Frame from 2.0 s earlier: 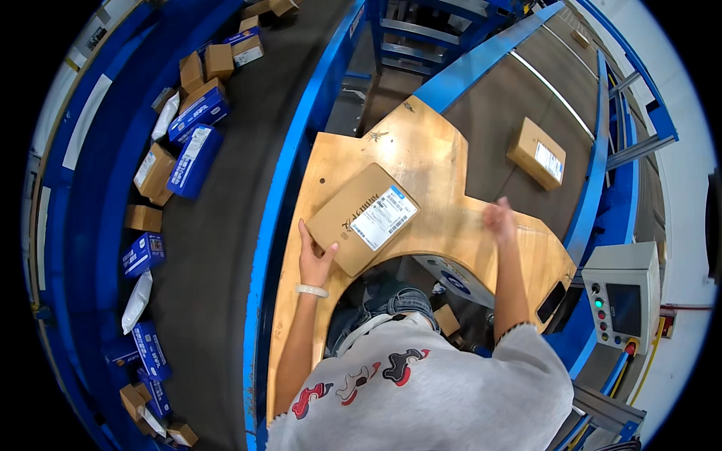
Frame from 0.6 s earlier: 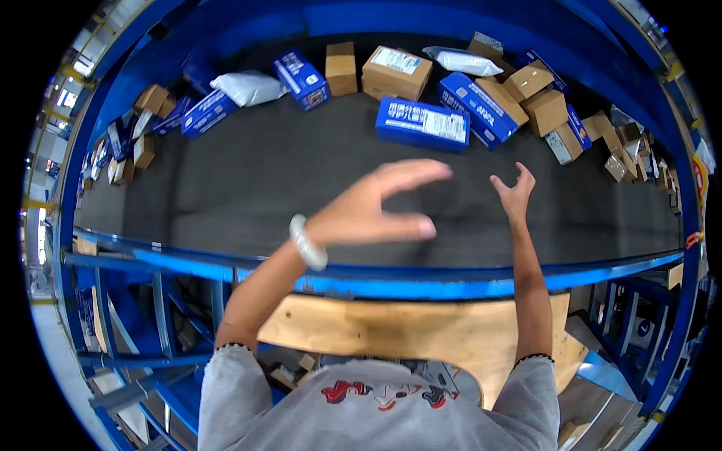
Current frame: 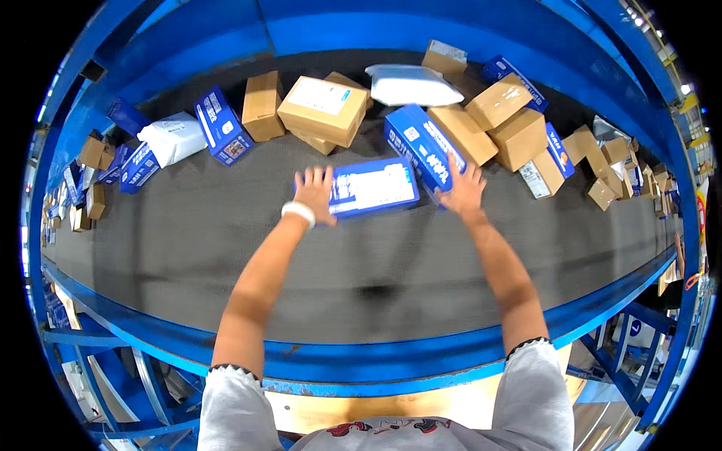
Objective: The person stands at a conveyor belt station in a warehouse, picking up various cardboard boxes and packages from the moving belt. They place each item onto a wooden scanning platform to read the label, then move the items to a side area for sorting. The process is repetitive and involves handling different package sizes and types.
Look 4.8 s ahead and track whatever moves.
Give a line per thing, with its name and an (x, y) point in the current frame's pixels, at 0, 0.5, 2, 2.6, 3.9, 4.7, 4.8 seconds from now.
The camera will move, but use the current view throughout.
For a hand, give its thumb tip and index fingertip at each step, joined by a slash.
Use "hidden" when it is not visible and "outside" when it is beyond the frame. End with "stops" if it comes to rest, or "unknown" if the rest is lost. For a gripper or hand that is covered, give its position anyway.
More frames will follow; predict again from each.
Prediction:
long blue printed carton: (367, 188) (391, 288) (624, 387) (604, 419) (684, 360) stops
long blue printed carton: (423, 149) (564, 345) (584, 442) (636, 415) (636, 415) hidden hidden
small cardboard box with label: hidden hidden (624, 221) (624, 221) (605, 191) (659, 299) (655, 320)
small cardboard box with label: hidden hidden (639, 227) (639, 227) (612, 195) (659, 333) (649, 357)
left hand: (331, 222)/(328, 167) (349, 299)/(326, 263) (587, 361)/(605, 341) (581, 414)/(591, 404) (581, 207)/(573, 168) (639, 296)/(630, 281) (640, 312)/(633, 301)
right hand: (442, 193)/(453, 151) (579, 347)/(563, 354) (573, 440)/(565, 438) (570, 424)/(559, 425) (594, 206)/(601, 177) (646, 347)/(644, 335) (632, 377)/(632, 367)

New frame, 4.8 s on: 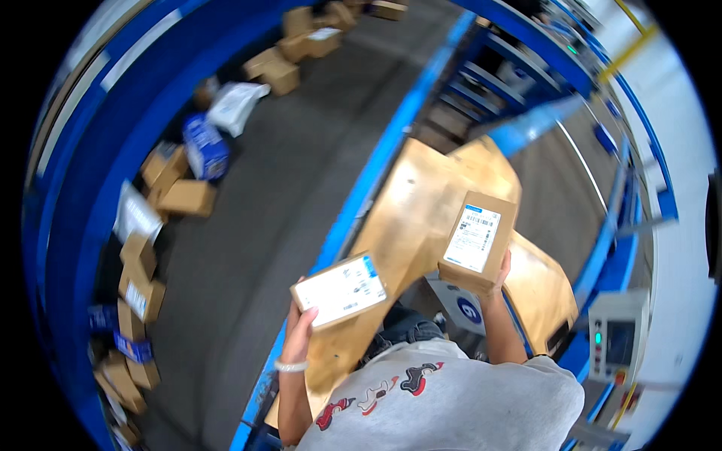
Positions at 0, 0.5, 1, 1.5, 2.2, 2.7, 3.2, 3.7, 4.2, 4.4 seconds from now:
small cardboard box with label: (338, 291) (434, 227) (492, 203) (541, 207) hidden hidden hidden hidden hidden hidden
small cardboard box with label: (477, 240) (547, 264) (577, 144) (577, 144) hidden hidden hidden hidden hidden hidden
white padded mailer: (235, 106) (235, 106) (235, 106) (235, 106) (235, 106) (252, 99) (360, 86) (528, 87) (525, 105) (530, 101)
small cardboard box with label: (282, 77) (282, 77) (282, 77) (282, 77) (282, 77) (294, 79) (519, 100) (564, 140) (589, 140) (585, 143)
left hand: (309, 310)/(300, 285) (400, 232)/(376, 209) (469, 214)/(454, 191) (440, 176)/(425, 164) (235, 156)/(233, 160) (259, 141)/(259, 143) (306, 118)/(306, 121) (470, 96)/(467, 95) (466, 113)/(463, 111) (471, 103)/(466, 100)
right hand: (503, 250)/(483, 236) (524, 277)/(519, 283) (512, 244)/(498, 252) (546, 200)/(531, 206) (294, 87)/(317, 76) (303, 84)/(309, 89) (518, 144)/(530, 126) (545, 182)/(560, 165) (548, 195)/(569, 186) (558, 191)/(554, 209)

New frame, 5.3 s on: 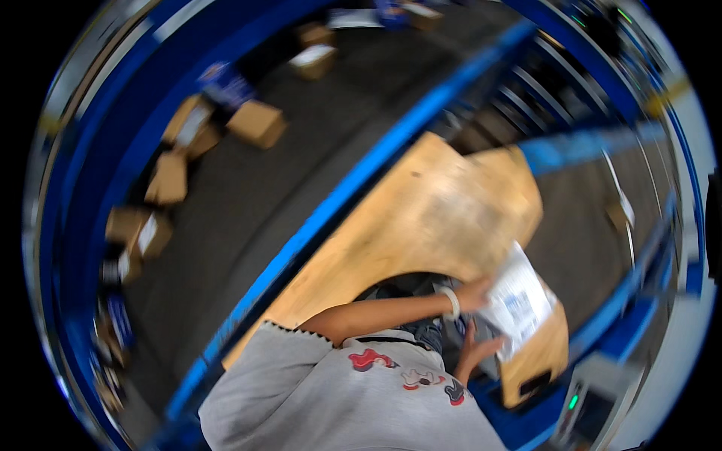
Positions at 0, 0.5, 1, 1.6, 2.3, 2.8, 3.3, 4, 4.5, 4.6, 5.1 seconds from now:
white padded mailer: (513, 302) (572, 229) (508, 119) hidden hidden hidden hidden hidden hidden hidden hidden
brown cardboard box with label: (257, 123) (257, 123) (257, 123) (262, 135) (415, 84) (495, 126) (513, 120) (579, 197) hidden hidden hidden
small cardboard box with label: (312, 60) (312, 60) (312, 60) (301, 75) (538, 178) (551, 238) (551, 238) (551, 238) hidden hidden hidden
left hand: (483, 298)/(488, 271) (305, 231)/(300, 216) (258, 166)/(240, 177) (284, 161)/(265, 138) (367, 89)/(380, 94) (469, 99)/(460, 99) (491, 116)/(491, 93) (535, 152)/(537, 144) (439, 109)/(438, 108) (436, 100)/(434, 99) (368, 33)/(355, 29)
right hand: (473, 320)/(504, 331) (561, 208)/(578, 223) (306, 167)/(294, 158) (316, 82)/(300, 63) (530, 192)/(550, 167) (535, 250)/(527, 272) (577, 214)/(569, 222) (580, 200)/(570, 203) (596, 70)/(594, 73) (607, 60)/(605, 59) outside

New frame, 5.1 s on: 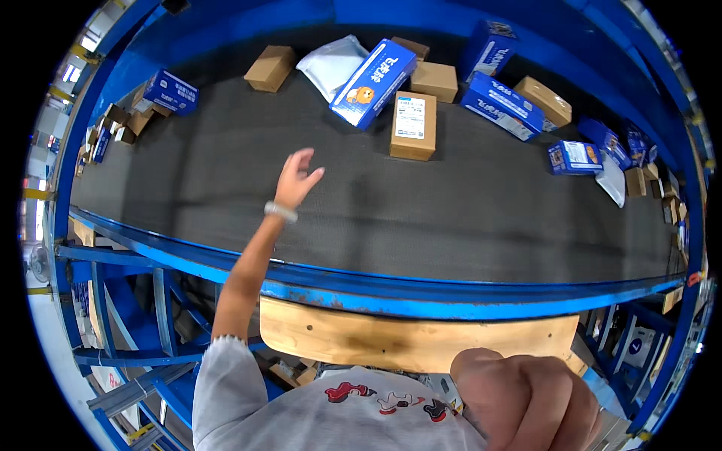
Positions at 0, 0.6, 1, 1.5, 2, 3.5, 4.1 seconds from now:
long blue printed carton: (373, 82) (377, 87) (408, 156) (599, 334) (613, 320) (614, 425) (614, 425)
small cardboard box with label: (414, 125) (419, 112) (483, 162) (600, 388) (570, 422) (570, 422) hidden
long blue printed carton: (575, 157) (575, 157) (575, 157) (575, 157) (575, 157) (575, 157) (577, 124)
white padded mailer: (610, 178) (610, 178) (610, 178) (610, 178) (610, 178) (610, 178) (624, 171)
left hand: (325, 170)/(315, 151) (370, 135)/(340, 103) (348, 181)/(385, 186) (560, 298)/(563, 320) (593, 286)/(577, 277) (615, 297)/(612, 285) (558, 146)/(559, 108)
right hand: outside (391, 133)/(440, 117) (515, 178)/(495, 173) (586, 410)/(604, 392) (565, 428)/(550, 430) (639, 365)/(637, 359) (624, 200)/(614, 206)

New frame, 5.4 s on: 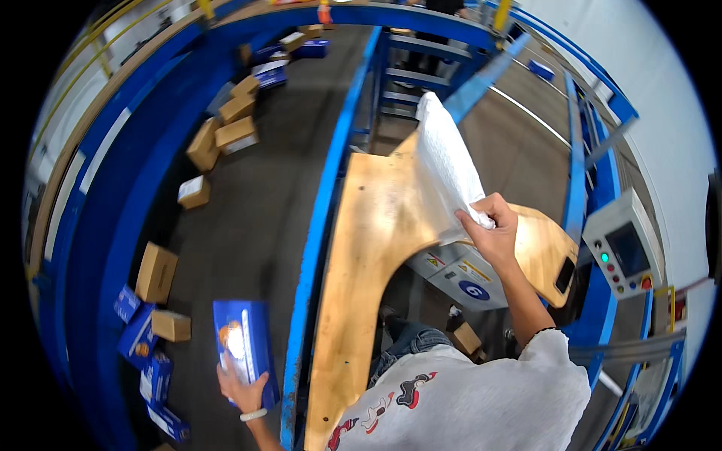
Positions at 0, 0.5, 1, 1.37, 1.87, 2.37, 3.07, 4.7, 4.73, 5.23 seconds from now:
long blue printed carton: (245, 350) (394, 223) (394, 212) (447, 174) (477, 161) (500, 110) hidden hidden hidden hidden
white padded mailer: (449, 163) (525, 195) (532, 160) (507, 68) (507, 68) (507, 68) hidden hidden hidden hidden
brown cardboard box with label: (237, 135) (237, 135) (237, 135) (237, 135) (237, 135) (237, 135) (209, 151) (424, 50) stops
brown cardboard box with label: (237, 108) (237, 108) (237, 108) (237, 108) (237, 108) (237, 108) (206, 120) (502, 75) (502, 73) (496, 29)
left hand: (267, 379)/(227, 357) (366, 280)/(368, 237) (362, 275)/(356, 228) (410, 236)/(418, 196) (443, 198)/(446, 175) (257, 308)/(246, 306) (229, 151)/(207, 176) (411, 89)/(412, 73) (412, 89)/(413, 73) (409, 72)/(396, 69)
right hand: (456, 220)/(468, 216) (480, 252)/(494, 256) (513, 174)/(522, 182) (466, 234)/(462, 239) (488, 174)/(501, 183) (365, 98)/(367, 93) (233, 138)/(217, 119) (495, 120)/(506, 103) (495, 117)/(507, 100) (478, 77)/(484, 73)

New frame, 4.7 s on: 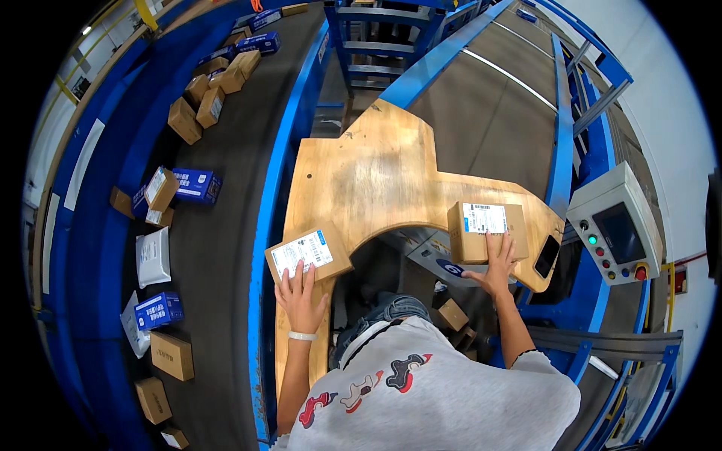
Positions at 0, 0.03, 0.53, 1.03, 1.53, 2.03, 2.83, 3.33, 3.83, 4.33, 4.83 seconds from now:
brown cardboard box with label: (307, 257) (308, 256) (313, 213) (422, 143) (448, 82) hidden hidden hidden hidden hidden hidden
brown cardboard box with label: (487, 232) (487, 229) (445, 39) (445, 39) (445, 39) hidden hidden hidden hidden hidden hidden
long blue printed carton: (194, 186) (194, 186) (194, 186) (194, 186) (194, 186) (175, 182) (188, 158) (240, 116) (258, 91) (401, 28) (448, 31)
brown cardboard box with label: (160, 188) (160, 188) (160, 188) (160, 188) (160, 188) (160, 188) (177, 189) (253, 132) (287, 64) (340, 1) (361, 5)
left hand: (320, 297)/(310, 267) (321, 294)/(310, 265) (304, 237)/(282, 227) (399, 177)/(394, 163) (243, 233)/(239, 231) (171, 234)/(183, 243) (217, 275)/(216, 280) (298, 227)/(289, 239) (317, 157)/(302, 177) (323, 40)/(326, 45) (351, 32)/(340, 29)
right hand: (468, 269)/(487, 233) (468, 266)/(489, 230) (427, 156)/(436, 137) (436, 179)/(431, 144) (338, 91)/(336, 78) (205, 217)/(203, 184) (205, 163)/(207, 168) (256, 101)/(251, 120) (271, 77)/(272, 91) (426, 17)/(423, 24) (451, 34)/(452, 46)

